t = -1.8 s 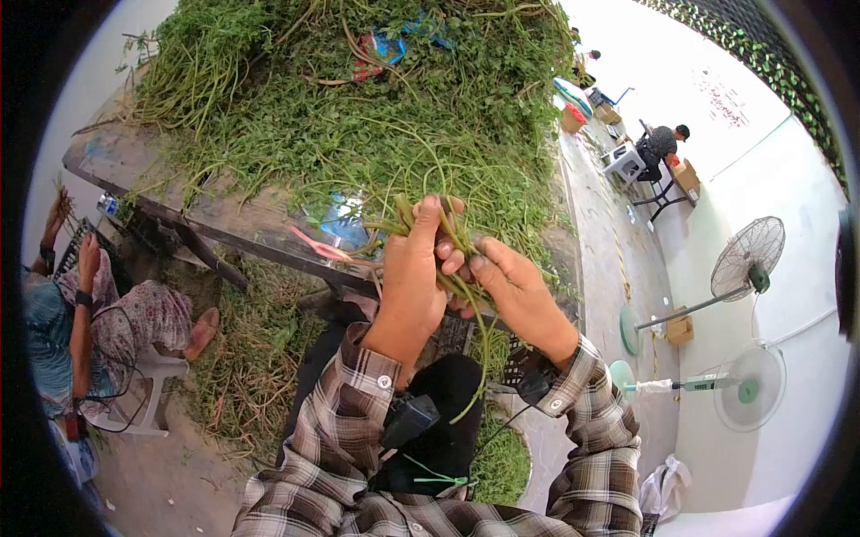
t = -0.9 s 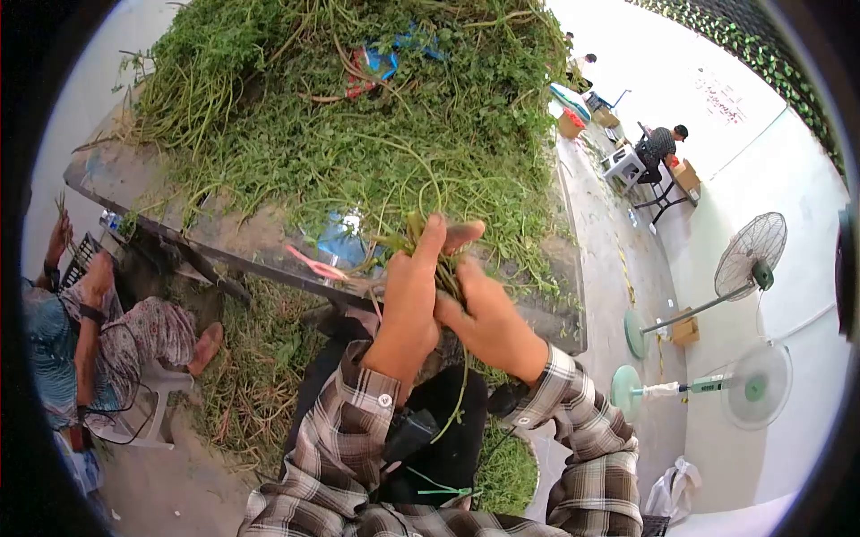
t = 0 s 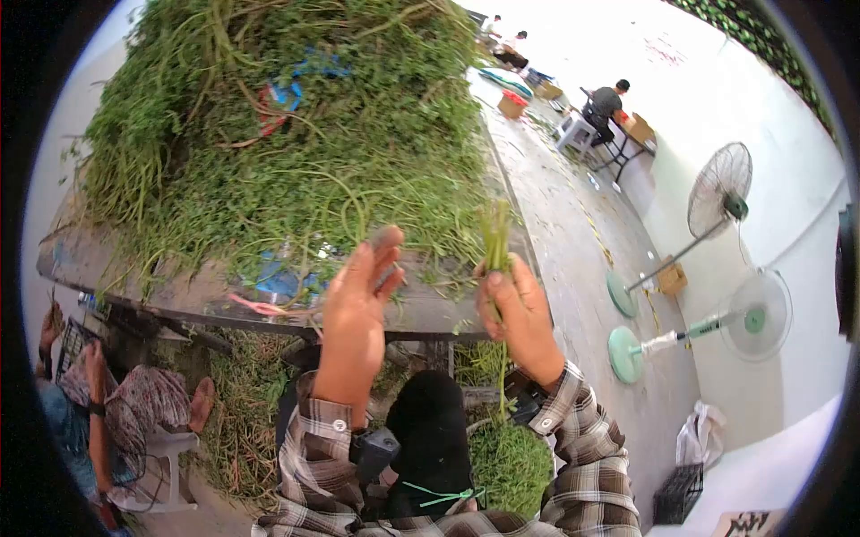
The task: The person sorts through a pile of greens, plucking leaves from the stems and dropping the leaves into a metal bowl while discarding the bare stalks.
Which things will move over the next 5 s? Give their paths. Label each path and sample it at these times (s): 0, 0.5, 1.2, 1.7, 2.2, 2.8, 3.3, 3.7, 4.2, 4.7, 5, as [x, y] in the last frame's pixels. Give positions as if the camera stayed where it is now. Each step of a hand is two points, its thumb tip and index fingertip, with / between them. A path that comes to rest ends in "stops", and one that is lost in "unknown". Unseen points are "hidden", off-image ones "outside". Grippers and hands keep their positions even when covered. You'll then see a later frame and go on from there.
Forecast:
bundle of bare green stalks: [497, 262] [643, 327] hidden hidden hidden hidden hidden hidden hidden hidden hidden
left hand: [359, 246]/[389, 233] [382, 255]/[397, 240] [399, 258]/[415, 240] [331, 404]/[354, 378] [277, 475]/[296, 450] [297, 515]/[316, 488] [251, 516]/[265, 483] [223, 486]/[236, 460] [225, 470]/[236, 448] [227, 443]/[232, 424] [240, 384]/[233, 355]
right hand: [493, 271]/[480, 272] [645, 321]/[636, 318] [541, 362]/[538, 356] [521, 410]/[514, 404] [515, 423]/[507, 418] [532, 445]/[524, 441] [527, 436]/[518, 432] [496, 454]/[485, 452] [511, 468]/[501, 465] [524, 425]/[502, 422] [311, 469]/[295, 467]

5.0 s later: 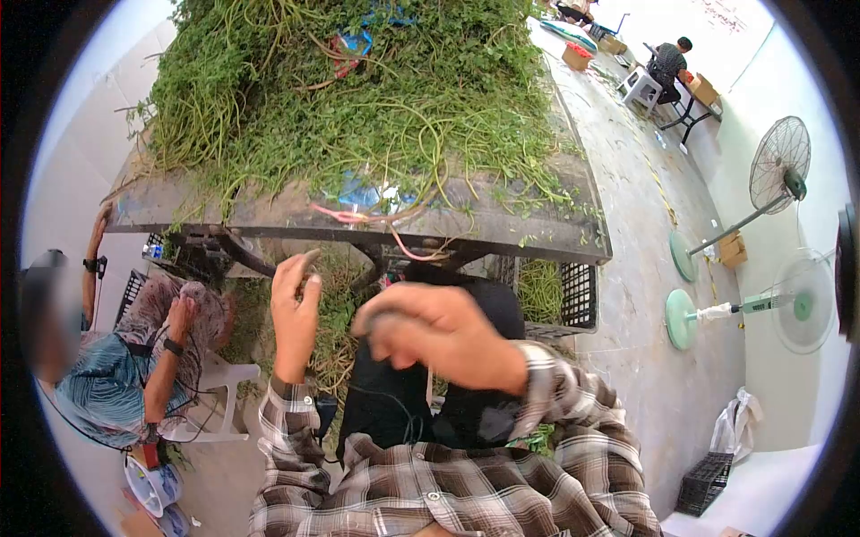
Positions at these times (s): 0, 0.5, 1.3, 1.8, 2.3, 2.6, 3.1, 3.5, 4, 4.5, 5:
branched green stem with pinkish base: [392, 216] [392, 216] [322, 179] [278, 212] [297, 212] [293, 209] [291, 211] [300, 215] [251, 212] [240, 201] [279, 219]
left hand: [316, 281]/[313, 255] [352, 240]/[350, 217] [289, 222]/[294, 225] [287, 271]/[287, 264] [283, 259]/[289, 254] [283, 241]/[271, 221] [254, 240]/[276, 245] [268, 245]/[283, 251] [224, 255]/[241, 256] [221, 233]/[234, 229] [267, 248]/[281, 262]
right hand: [380, 328]/[365, 330] [294, 262]/[285, 269] [309, 187]/[308, 184] [263, 246]/[274, 224] [303, 188]/[280, 203] [290, 205]/[285, 214] [296, 212]/[283, 210] [307, 207]/[299, 206] [318, 186]/[308, 197] [284, 219]/[275, 227] [320, 192]/[312, 206]

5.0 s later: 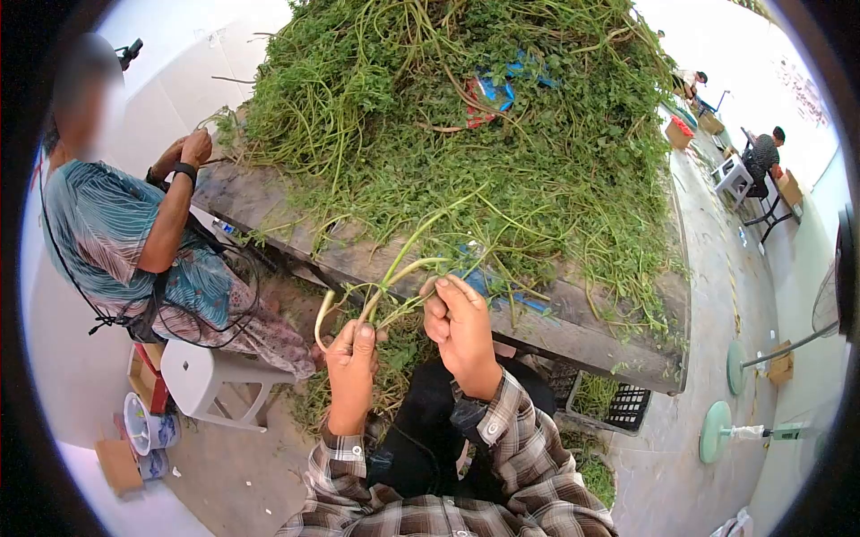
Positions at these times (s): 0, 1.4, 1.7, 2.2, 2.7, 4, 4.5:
branched green stem with pinkish base: [383, 286] [393, 298] [383, 306] [403, 294] [388, 288] [443, 294] [420, 263]
left hand: [367, 325]/[378, 339] [386, 332]/[387, 319] [387, 331]/[390, 318] [399, 340]/[392, 323] [381, 291]/[386, 280] [455, 313]/[455, 304] [424, 257]/[433, 253]
right hand: [441, 281]/[428, 294] [389, 331]/[376, 307] [378, 364]/[366, 309] [394, 321]/[393, 311] [389, 329]/[384, 309] [446, 277]/[433, 292] [412, 315]/[418, 317]

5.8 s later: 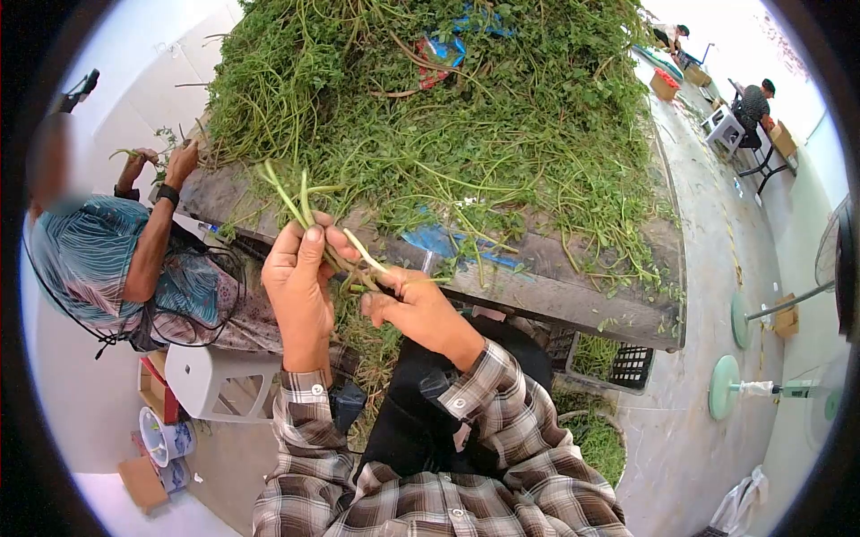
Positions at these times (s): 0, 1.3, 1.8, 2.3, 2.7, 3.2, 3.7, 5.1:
branched green stem with pinkish base: [329, 248] [366, 289] [362, 279] [353, 277] [353, 278] [366, 274] [356, 283] [334, 289]
left hand: [311, 226]/[323, 218] [360, 347]/[368, 342] [355, 337]/[356, 317] [343, 303]/[335, 286] [346, 296]/[346, 303] [265, 273]/[272, 274] [349, 287]/[358, 289] [295, 265]/[319, 229]
right hand: [365, 296]/[362, 293] [376, 285]/[347, 269] [365, 278]/[340, 287] [360, 282]/[346, 284] [358, 287]/[344, 274] [367, 288]/[361, 267] [365, 293]/[352, 263] [349, 314]/[340, 315]

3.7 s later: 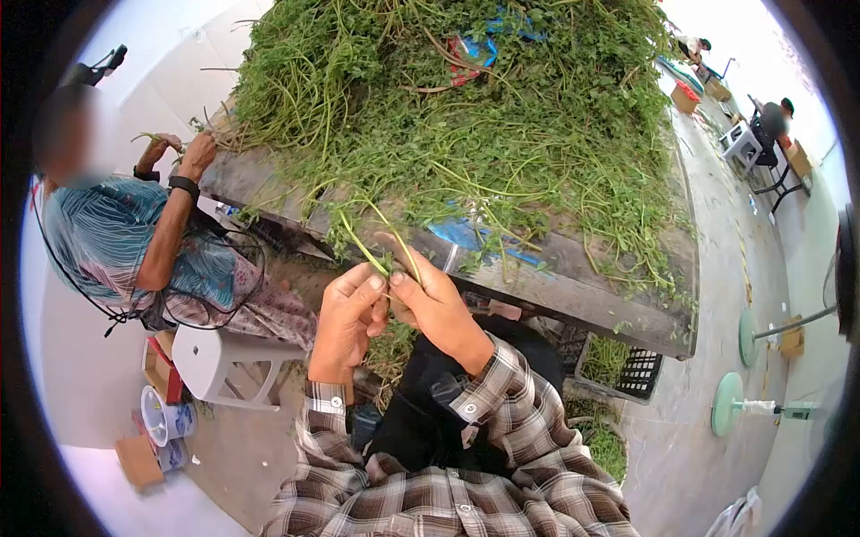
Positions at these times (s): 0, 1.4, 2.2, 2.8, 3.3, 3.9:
branched green stem with pinkish base: [384, 268] [361, 273] [360, 277] [388, 258] [384, 262] hidden
handful of green leaves: hidden [310, 206] [287, 184] [340, 193] [667, 417] hidden
left hand: [378, 272]/[386, 275] [324, 247]/[349, 214] [275, 167]/[277, 173] [340, 216]/[356, 227] [627, 463]/[634, 451] [490, 363]/[500, 338]
right hand: [394, 279]/[381, 249] [375, 300]/[365, 301] [383, 307]/[393, 311] [390, 274]/[391, 288] [381, 281]/[377, 284] [472, 277]/[456, 268]

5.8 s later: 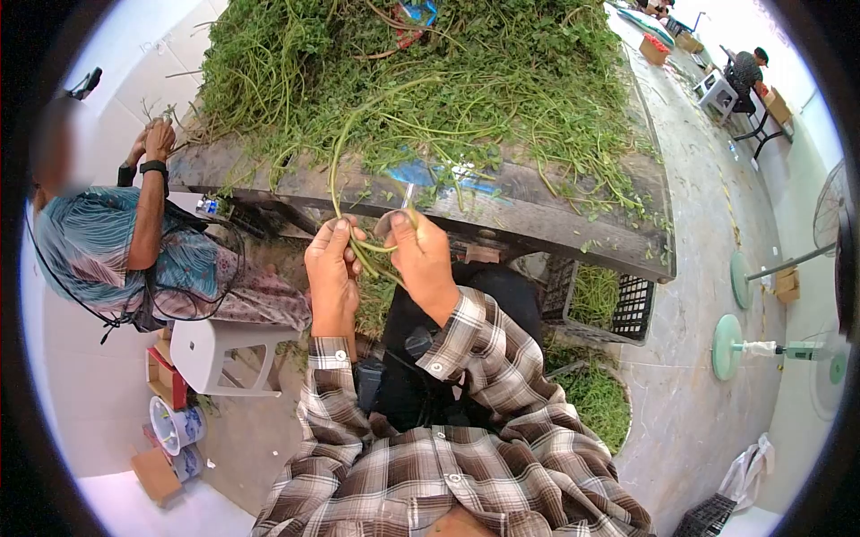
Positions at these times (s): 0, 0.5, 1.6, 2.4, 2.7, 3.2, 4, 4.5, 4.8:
branched green stem with pinkish base: [356, 242] [369, 236] [350, 240] [596, 255] [707, 311] hidden hidden hidden hidden
leafy green sprig: hidden hidden hidden hidden hidden hidden [264, 161] [276, 140] [323, 109]
left hand: [338, 218]/[348, 220] [364, 242]/[370, 231] [347, 268]/[359, 269] [381, 268]/[389, 249] [396, 267]/[401, 250] [401, 268]/[407, 253] [265, 189]/[255, 175] [254, 154]/[258, 154] [297, 147]/[308, 153]
right hand: [400, 213]/[384, 231] [430, 198]/[403, 212] [361, 257]/[352, 260] [589, 256]/[581, 247] [713, 306]/[707, 301] [662, 289]/[656, 286] [379, 310]/[371, 327] [349, 213]/[342, 229] [349, 176]/[339, 183]

